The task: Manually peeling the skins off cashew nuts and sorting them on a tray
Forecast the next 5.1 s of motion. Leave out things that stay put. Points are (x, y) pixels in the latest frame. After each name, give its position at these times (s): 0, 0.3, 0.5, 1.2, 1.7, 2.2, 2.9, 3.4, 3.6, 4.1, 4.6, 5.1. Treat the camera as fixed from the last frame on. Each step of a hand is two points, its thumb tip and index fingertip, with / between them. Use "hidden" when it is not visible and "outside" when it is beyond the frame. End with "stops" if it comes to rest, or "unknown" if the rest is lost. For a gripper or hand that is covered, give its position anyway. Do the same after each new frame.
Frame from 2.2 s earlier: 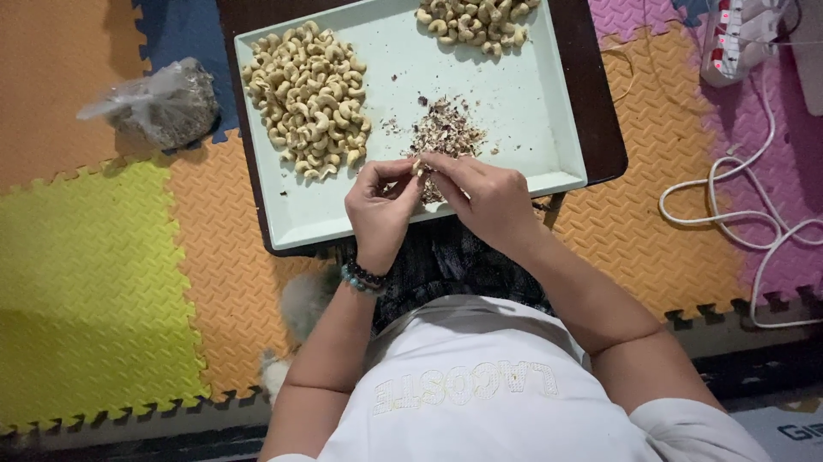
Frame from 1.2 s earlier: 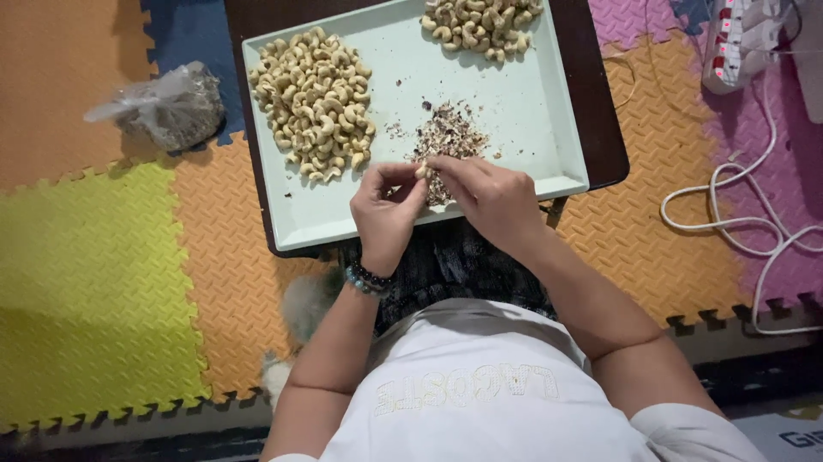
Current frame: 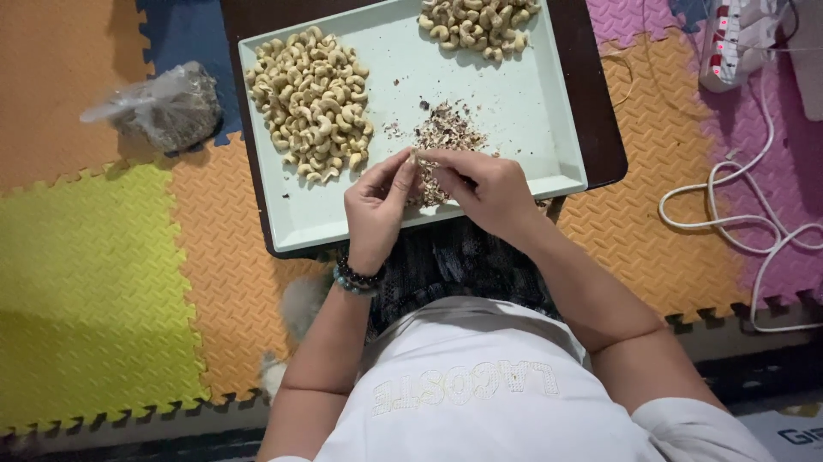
small black-handled knife: (465, 181) (473, 183) (478, 179) (460, 185) (520, 104) (517, 59) (469, 178) (468, 178) (466, 181) (486, 177) (467, 184) (467, 183)
cashew nut: (414, 157) (416, 161) (412, 158) (409, 157) (324, 128) hidden hidden hidden hidden hidden hidden hidden
left hand: (412, 163)/(412, 151) (411, 168)/(416, 161) (412, 167)/(417, 164) (403, 164)/(412, 165) (334, 138)/(331, 130) (361, 141)/(355, 126) (409, 165)/(404, 141) (413, 169)/(413, 144) (412, 169)/(413, 148) (416, 169)/(414, 150) stops
right hand: (438, 170)/(421, 152) (436, 166)/(421, 148) (436, 165)/(418, 150) (432, 170)/(415, 158) (502, 98)/(489, 60) (505, 45)/(485, 10) (435, 167)/(421, 144) (437, 168)/(422, 141) (431, 171)/(419, 151) stops

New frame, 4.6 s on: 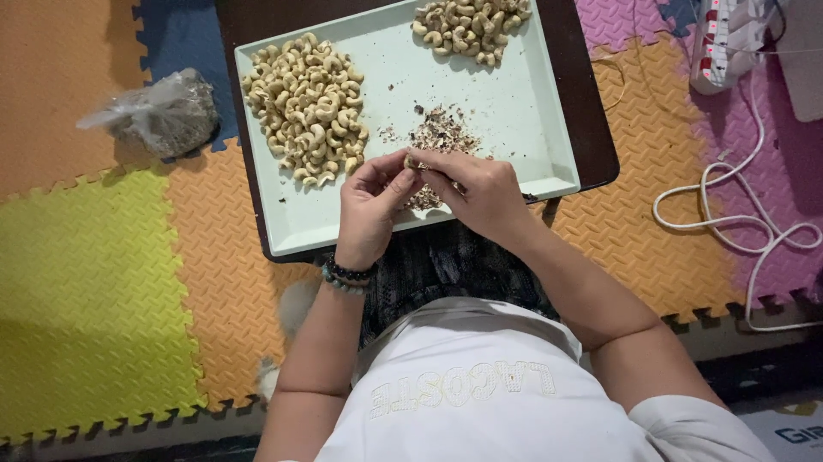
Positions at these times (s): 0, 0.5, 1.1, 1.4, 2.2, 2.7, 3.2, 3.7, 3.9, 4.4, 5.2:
small black-handled knife: (459, 185) (459, 184) (458, 182) (475, 183) (471, 183) (454, 186) (458, 184) (466, 185) (458, 186) (489, 141) (551, 15)
cashew nut: (409, 162) (410, 164) (409, 161) (409, 162) (406, 164) (401, 157) (405, 161) (406, 159) (404, 159) (370, 149) hidden
left hand: (410, 171)/(405, 153) (414, 171)/(407, 154) (412, 170)/(406, 153) (411, 169)/(405, 153) (405, 170)/(405, 156) (398, 167)/(396, 146) (406, 169)/(403, 153) (404, 169)/(403, 153) (403, 167)/(401, 152) (382, 154)/(362, 141) (329, 146)/(313, 128)
right hand: (424, 171)/(410, 151) (424, 172)/(411, 154) (423, 169)/(412, 154) (427, 164)/(409, 152) (425, 170)/(408, 156) (420, 171)/(404, 154) (427, 163)/(411, 152) (430, 162)/(414, 151) (426, 170)/(411, 155) (456, 134)/(444, 93) (515, 15)/outside

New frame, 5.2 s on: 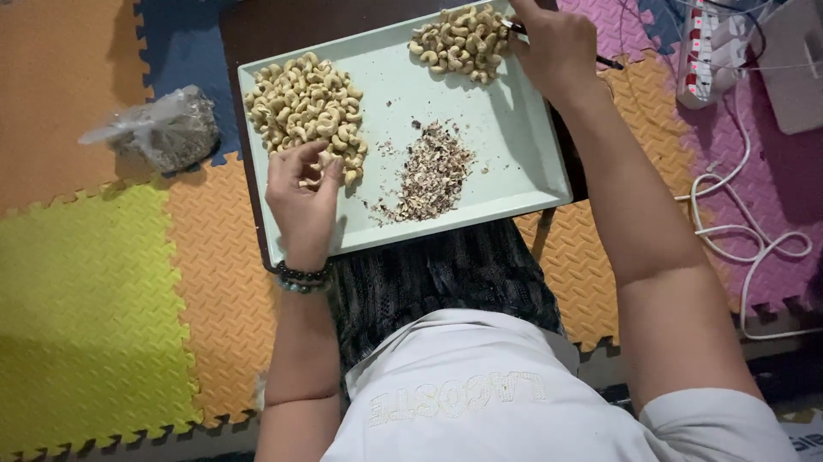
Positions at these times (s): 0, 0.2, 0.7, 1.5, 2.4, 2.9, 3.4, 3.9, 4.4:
small black-handled knife: (553, 41) (553, 61) (510, 99) (459, 162) (459, 198) (465, 198) (471, 195) (454, 197) (458, 196)
left hand: (341, 163)/(326, 146) (376, 169)/(371, 154) (414, 172)/(411, 147) (408, 179)/(400, 154) (401, 183)/(404, 166) (407, 184)/(402, 168) (396, 179)/(401, 167) (402, 184)/(400, 160) (402, 185)/(401, 167)
right hand: (519, 41)/outside (518, 57)/outside (473, 98)/(467, 43) (411, 170)/(394, 119) (421, 185)/(409, 163) (422, 182)/(406, 168) (433, 174)/(415, 159) (421, 189)/(407, 171) (422, 176)/(409, 167)

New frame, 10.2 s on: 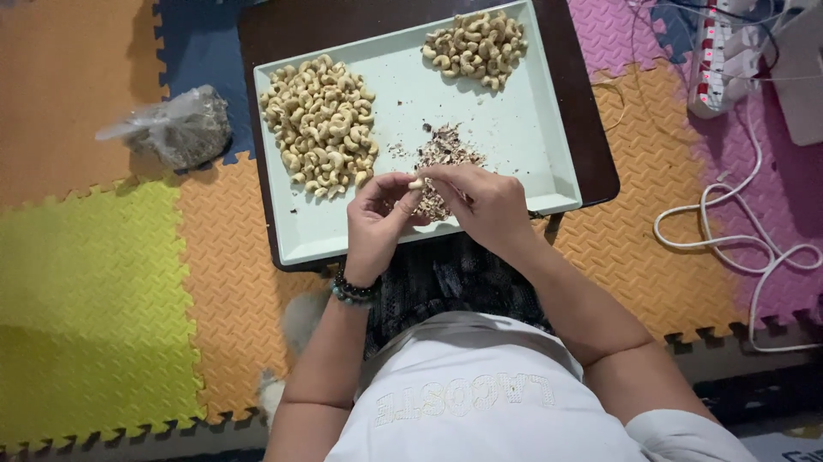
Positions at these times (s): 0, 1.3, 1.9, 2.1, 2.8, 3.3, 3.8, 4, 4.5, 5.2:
small black-handled knife: (469, 199) (465, 172) (468, 194) (466, 194) (478, 190) (464, 194) stops
left hand: (419, 190)/(412, 178) (412, 176)/(404, 150) (415, 188)/(411, 155) (413, 189)/(411, 160) stops
right hand: (436, 180)/(423, 171) (418, 188)/(406, 127) (429, 188)/(418, 164) (428, 189)/(416, 165) (437, 175)/(422, 162) (424, 189)/(412, 162) (431, 178)/(420, 159) (428, 186)/(418, 163) stops

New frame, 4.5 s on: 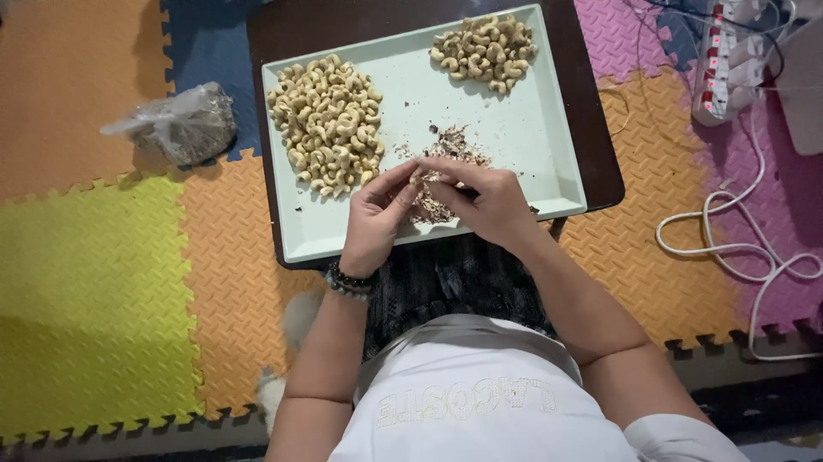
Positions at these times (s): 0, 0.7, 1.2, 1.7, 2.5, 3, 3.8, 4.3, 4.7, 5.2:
cashew nut: (417, 173) (415, 174) (417, 180) (415, 176) (421, 179) (427, 184) stops
left hand: (415, 188)/(414, 164) (418, 188)/(414, 165) (418, 190)/(414, 168) (421, 191)/(410, 166) (430, 194)/(418, 174) (427, 193)/(417, 182) (431, 194)/(421, 185) stops
right hand: (430, 188)/(420, 161) (433, 186)/(420, 164) (429, 193)/(419, 165) (440, 181)/(426, 168) (445, 174)/(429, 162) (440, 187)/(429, 177) (442, 183)/(432, 175) (447, 175)/(436, 169) (443, 184)/(430, 173) (448, 183)/(434, 171)

